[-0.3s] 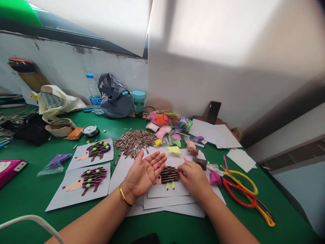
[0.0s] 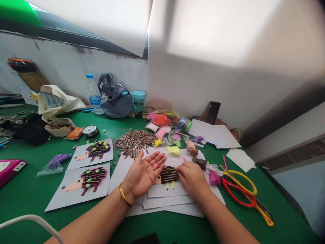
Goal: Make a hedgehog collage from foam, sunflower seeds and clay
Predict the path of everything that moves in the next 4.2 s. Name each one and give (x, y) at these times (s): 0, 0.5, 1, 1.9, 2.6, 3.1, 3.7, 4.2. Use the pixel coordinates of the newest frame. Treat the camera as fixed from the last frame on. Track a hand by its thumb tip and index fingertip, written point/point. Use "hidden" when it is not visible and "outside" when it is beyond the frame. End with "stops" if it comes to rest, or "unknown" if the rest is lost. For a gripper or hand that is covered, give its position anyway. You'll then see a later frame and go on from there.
handful of sunflower seeds: hidden hidden hidden hidden (139, 148) (173, 170) (163, 168) (154, 166)
left hand: (145, 150)/(159, 152) (146, 151)/(160, 153) (142, 139)/(154, 140) (145, 138)/(145, 141) (142, 142)/(143, 143) (181, 174)/(173, 179) (174, 169)/(169, 176) (161, 156)/(160, 160)
right hand: (179, 171)/(177, 172) (179, 171)/(177, 172) (184, 166)/(180, 168) (183, 167)/(179, 169) (181, 168)/(178, 170) (177, 178)/(175, 179) (182, 173)/(181, 176) (184, 172)/(183, 175)

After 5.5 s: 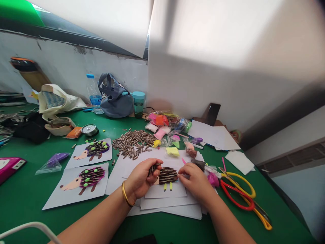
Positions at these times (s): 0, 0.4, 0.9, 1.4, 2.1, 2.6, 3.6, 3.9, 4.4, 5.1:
paper card with brown hedgehog with yellow-green legs: (166, 182) (166, 182) (166, 182) (166, 182) (166, 182) (166, 182) (166, 182) (166, 182) (166, 182) (162, 194)
handful of sunflower seeds: (153, 169) (159, 170) hidden hidden hidden hidden (140, 149) hidden hidden hidden
left hand: (159, 160)/(161, 162) (171, 170)/(167, 168) (172, 171)/(166, 174) (164, 163)/(158, 165) (164, 163)/(159, 166) (164, 162)/(159, 166) (137, 140)/(145, 140) (152, 145)/(152, 147) (148, 167)/(149, 169) (141, 176)/(145, 177)
right hand: (180, 174)/(179, 176) (174, 178)/(171, 176) (183, 171)/(180, 171) (182, 176)/(179, 177) (182, 177)/(179, 180) (181, 177)/(178, 181) (185, 167)/(181, 167) (186, 167)/(180, 166) (183, 168)/(177, 165) (182, 169)/(176, 166)

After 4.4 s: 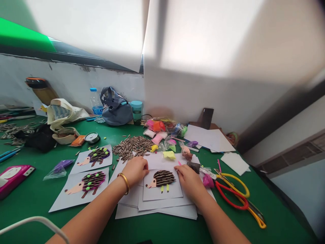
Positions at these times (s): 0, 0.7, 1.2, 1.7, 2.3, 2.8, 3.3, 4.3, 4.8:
paper card with brown hedgehog with yellow-green legs: (162, 184) (157, 192) (139, 186) (119, 175) (89, 176) (70, 177) (62, 171) (153, 190) (155, 190)
small bag of yellow-green clay: (169, 155) (169, 155) (169, 155) (169, 155) (169, 155) (169, 155) (169, 155) (167, 156) (170, 163)
left hand: (147, 171)/(147, 172) (140, 179)/(143, 180) (127, 175)/(127, 176) (109, 169)/(107, 168) unknown
right hand: (180, 171)/(174, 168) (178, 172)/(173, 170) (178, 172)/(173, 171) (178, 172)/(173, 171) (178, 173)/(173, 172) (178, 173)/(173, 172) (178, 172)/(173, 172) (170, 158)/(168, 153) (177, 163)/(169, 158)

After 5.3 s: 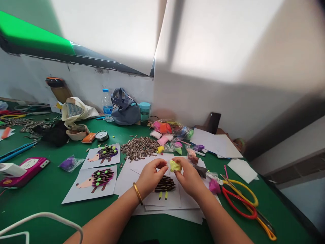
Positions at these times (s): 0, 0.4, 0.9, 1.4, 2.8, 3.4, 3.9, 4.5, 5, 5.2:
small bag of yellow-green clay: (175, 166) (172, 171) (172, 170) (170, 171) (168, 170) (170, 169) (179, 157) stops
left hand: (167, 167)/(168, 166) (168, 168)/(165, 170) (164, 168)/(167, 166) (167, 172)/(167, 173) (166, 171)/(168, 170) (164, 167)/(169, 165) (161, 159)/(163, 159) (161, 159)/(176, 156) unknown
right hand: (177, 169)/(173, 161) (172, 174)/(166, 167) (171, 172)/(168, 172) (172, 172)/(169, 177) (171, 173)/(167, 166) (172, 171)/(168, 168) (184, 161)/(181, 151) (148, 203)/(150, 164) (149, 212)/(143, 166) (154, 196)/(150, 155)

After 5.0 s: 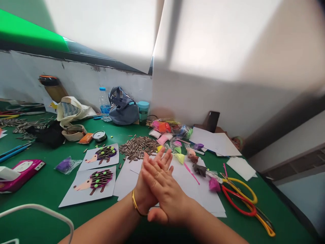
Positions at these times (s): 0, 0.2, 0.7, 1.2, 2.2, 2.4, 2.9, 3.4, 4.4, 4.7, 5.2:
rolled strip of yellow-green clay: hidden hidden (166, 174) (166, 177) (165, 177) (165, 177) (166, 178) (160, 166) (156, 163) (159, 165) (142, 155)
tiny yellow-green clay ball: hidden hidden hidden hidden hidden hidden hidden (162, 178) (154, 185) (151, 187) (166, 178)
right hand: (150, 215)/(143, 167) (155, 197)/(150, 155) (154, 180)/(155, 153) (167, 180)/(163, 175) (169, 183)/(167, 177) (170, 180)/(169, 179) (172, 179)/(171, 180) (164, 179)/(161, 176) (150, 207)/(147, 178) (156, 190)/(151, 190) (168, 178)/(167, 178)

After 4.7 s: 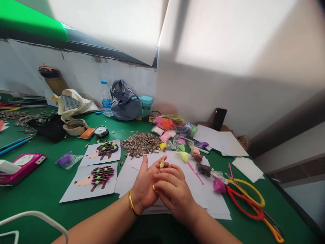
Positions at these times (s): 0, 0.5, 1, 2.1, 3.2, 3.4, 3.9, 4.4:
rolled strip of yellow-green clay: (162, 163) (144, 152) hidden hidden hidden hidden hidden (165, 173)
tiny yellow-green clay ball: (154, 187) (170, 178) (167, 179) (164, 177) (161, 178) (162, 178) (163, 178) hidden
left hand: (147, 154)/(166, 157) (133, 148)/(147, 146) (158, 168)/(156, 165) (155, 179)/(152, 176) (155, 179)/(152, 176) (155, 179)/(152, 176) (154, 179)/(153, 174) (166, 175)/(168, 159)
right hand: (159, 189)/(154, 190) (171, 177)/(170, 177) (169, 179)/(168, 181) (168, 177)/(166, 178) (166, 178)/(162, 180) (166, 178)/(162, 178) (170, 176)/(165, 176) (171, 174)/(167, 174)

